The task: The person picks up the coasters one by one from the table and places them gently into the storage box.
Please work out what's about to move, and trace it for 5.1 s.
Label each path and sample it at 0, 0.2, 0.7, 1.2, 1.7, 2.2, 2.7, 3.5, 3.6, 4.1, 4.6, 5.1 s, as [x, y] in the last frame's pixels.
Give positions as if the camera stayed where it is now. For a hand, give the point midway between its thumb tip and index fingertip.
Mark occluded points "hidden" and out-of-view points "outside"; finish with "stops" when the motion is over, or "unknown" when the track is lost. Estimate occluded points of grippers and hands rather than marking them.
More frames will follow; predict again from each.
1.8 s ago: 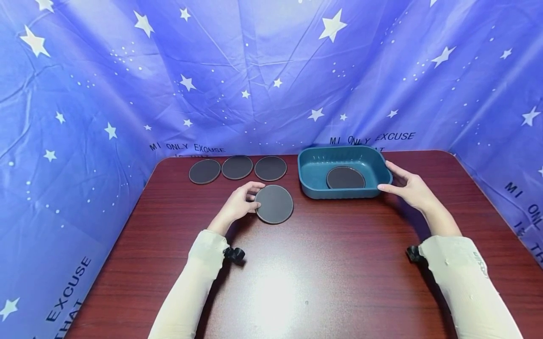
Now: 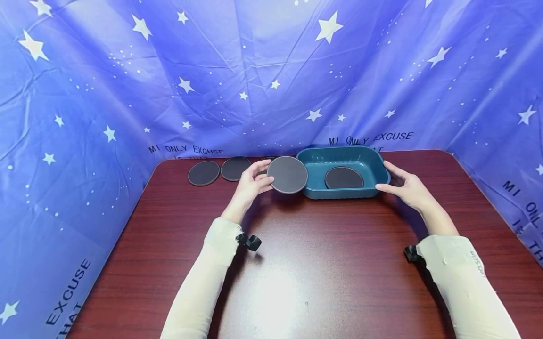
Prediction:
round dark gray coaster: [287, 175] [296, 171] [319, 167] [336, 170] [343, 173] [344, 177] stops
left hand: [276, 170] [284, 166] [309, 161] [325, 163] [334, 167] [335, 170] [341, 167] [333, 163] [323, 163] [268, 158] [233, 156] [214, 159]

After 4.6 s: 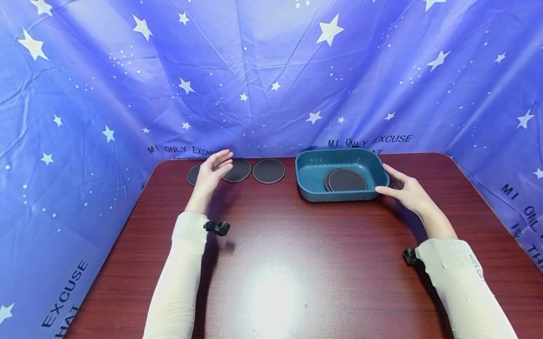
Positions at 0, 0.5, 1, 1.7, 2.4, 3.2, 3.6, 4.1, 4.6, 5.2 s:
left hand: [233, 158] [213, 160] [204, 161] [195, 166] [197, 175] [202, 175] [196, 175] [195, 176] [193, 176] [189, 175]

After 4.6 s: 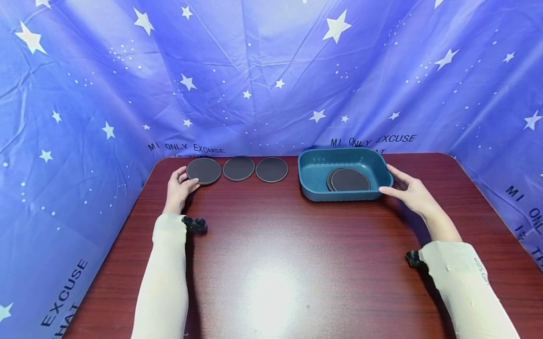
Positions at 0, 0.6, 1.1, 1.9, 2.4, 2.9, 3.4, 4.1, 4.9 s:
round dark gray coaster: [204, 170] [202, 170] [210, 162] [237, 154] [255, 153] [275, 158] [295, 163] [326, 167] [344, 173]
left hand: [194, 174] [190, 173] [199, 165] [224, 156] [241, 154] [260, 157] [282, 160] [316, 161] [338, 165]

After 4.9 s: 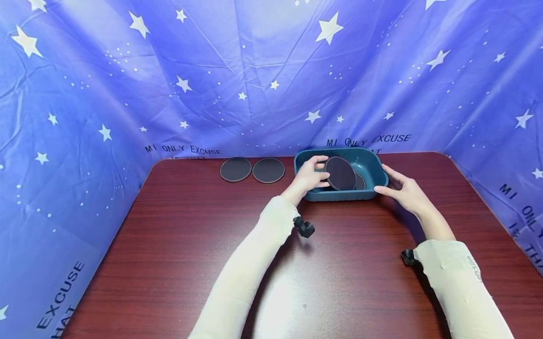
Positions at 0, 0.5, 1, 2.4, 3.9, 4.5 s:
left hand: [334, 165] [336, 170] [339, 168] [268, 157] [233, 168] [234, 168]

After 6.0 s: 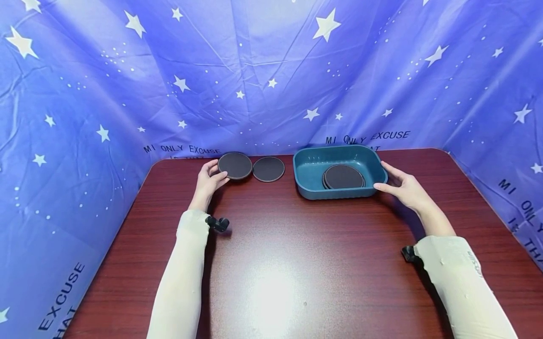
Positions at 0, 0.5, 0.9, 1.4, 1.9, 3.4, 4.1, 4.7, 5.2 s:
round dark gray coaster: [235, 165] [242, 160] [255, 157] [276, 159] [303, 160] [340, 174] stops
left hand: [225, 167] [230, 163] [242, 160] [264, 159] [291, 158] [334, 167] [327, 159] [299, 151] [275, 151]

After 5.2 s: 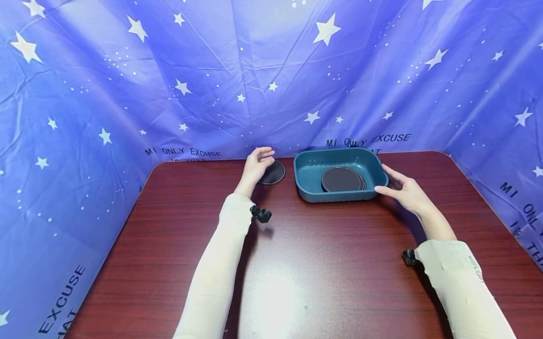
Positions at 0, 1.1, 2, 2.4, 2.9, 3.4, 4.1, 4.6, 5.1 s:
round dark gray coaster: [270, 172] [269, 171] [269, 169] [269, 168] [270, 167] [269, 156] [298, 154] [325, 169] [338, 177]
left hand: [276, 153] [266, 167] [268, 167] [264, 168] [262, 166] [260, 156] [286, 153] [316, 162] [330, 170]

